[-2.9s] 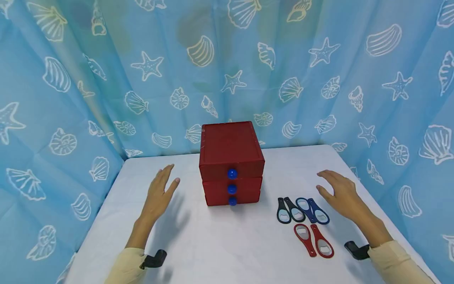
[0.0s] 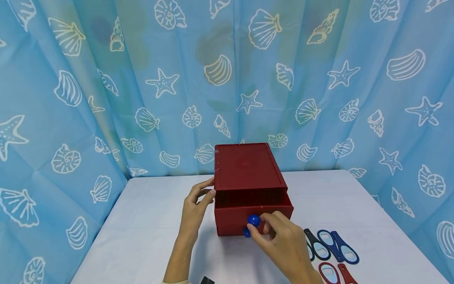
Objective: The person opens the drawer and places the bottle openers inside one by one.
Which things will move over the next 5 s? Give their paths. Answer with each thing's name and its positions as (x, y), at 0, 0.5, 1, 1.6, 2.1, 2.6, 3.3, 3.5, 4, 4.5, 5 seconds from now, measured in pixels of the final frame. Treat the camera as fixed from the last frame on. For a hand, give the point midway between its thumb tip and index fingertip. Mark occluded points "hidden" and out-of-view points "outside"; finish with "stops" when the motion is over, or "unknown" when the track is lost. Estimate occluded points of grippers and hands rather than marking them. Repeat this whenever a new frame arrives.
red plastic drawer with blue knob: (253, 211) (255, 218) stops
red bottle opener: (331, 276) (331, 276) (331, 276) (331, 276) (331, 276) (334, 278) (342, 261) (347, 256) (349, 244) (347, 233) (339, 225)
right hand: (256, 222) (257, 230) (257, 236) (326, 274) outside outside (355, 273) (358, 270) (362, 259) (360, 246) (354, 239)

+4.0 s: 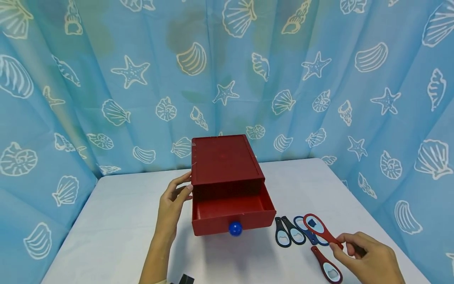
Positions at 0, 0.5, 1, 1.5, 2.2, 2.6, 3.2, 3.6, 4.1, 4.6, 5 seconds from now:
red bottle opener: (321, 230) (320, 219) (313, 212) (308, 207) (296, 202) (289, 199) (279, 197) (271, 195) (261, 195) (251, 192) (244, 210)
right hand: (333, 241) (331, 230) (326, 224) (320, 219) (308, 213) (301, 209) (291, 205) (283, 203) (274, 203) (264, 198) (268, 200)

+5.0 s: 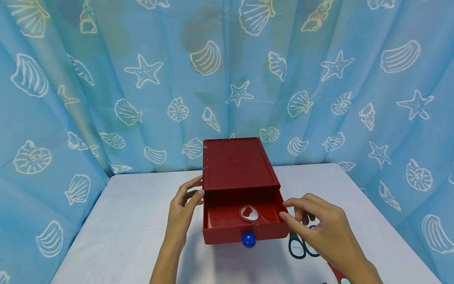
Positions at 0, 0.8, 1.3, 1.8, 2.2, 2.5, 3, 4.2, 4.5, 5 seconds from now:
red bottle opener: (340, 277) (340, 277) (340, 277) (340, 277) (346, 278) (344, 275) (344, 273) (351, 265) (352, 258) (349, 247)
right hand: (285, 210) (294, 220) (312, 234) (342, 264) (341, 268) (337, 268) (337, 270) (343, 260) (344, 255) (340, 244)

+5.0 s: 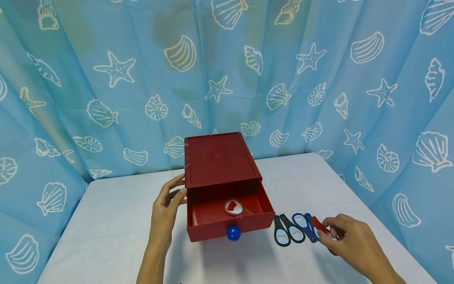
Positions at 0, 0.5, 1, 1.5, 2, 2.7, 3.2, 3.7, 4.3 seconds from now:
red bottle opener: (326, 230) (320, 222) (314, 217) (308, 211) (303, 207) (296, 202) (290, 198) (285, 196) (279, 192)
right hand: (321, 229) (316, 221) (309, 216) (303, 211) (299, 207) (292, 203) (287, 199) (282, 196) (274, 193)

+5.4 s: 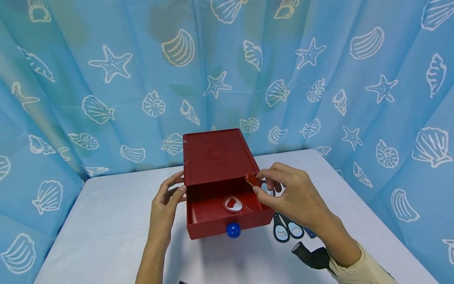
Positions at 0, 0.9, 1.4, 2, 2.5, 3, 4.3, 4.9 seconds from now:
red plastic drawer with blue knob: (231, 215) (231, 215) (231, 215) (231, 215) (230, 210) (228, 207) (226, 202) (225, 196)
red bottle opener: (262, 185) (247, 202) (247, 202) (247, 202) (247, 202) (247, 202) hidden hidden
right hand: (258, 185) (273, 199) (282, 213) (276, 208) (273, 199) (270, 190) (266, 181) (264, 177)

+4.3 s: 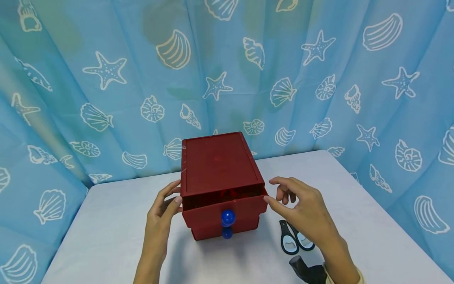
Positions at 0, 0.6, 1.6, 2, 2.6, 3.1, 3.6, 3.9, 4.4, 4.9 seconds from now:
red plastic drawer with blue knob: (226, 211) (225, 205) (224, 200) stops
right hand: (269, 190) (268, 185) (267, 181) (249, 205) (232, 224) (230, 222) (232, 230) (233, 235) (233, 240) (234, 244)

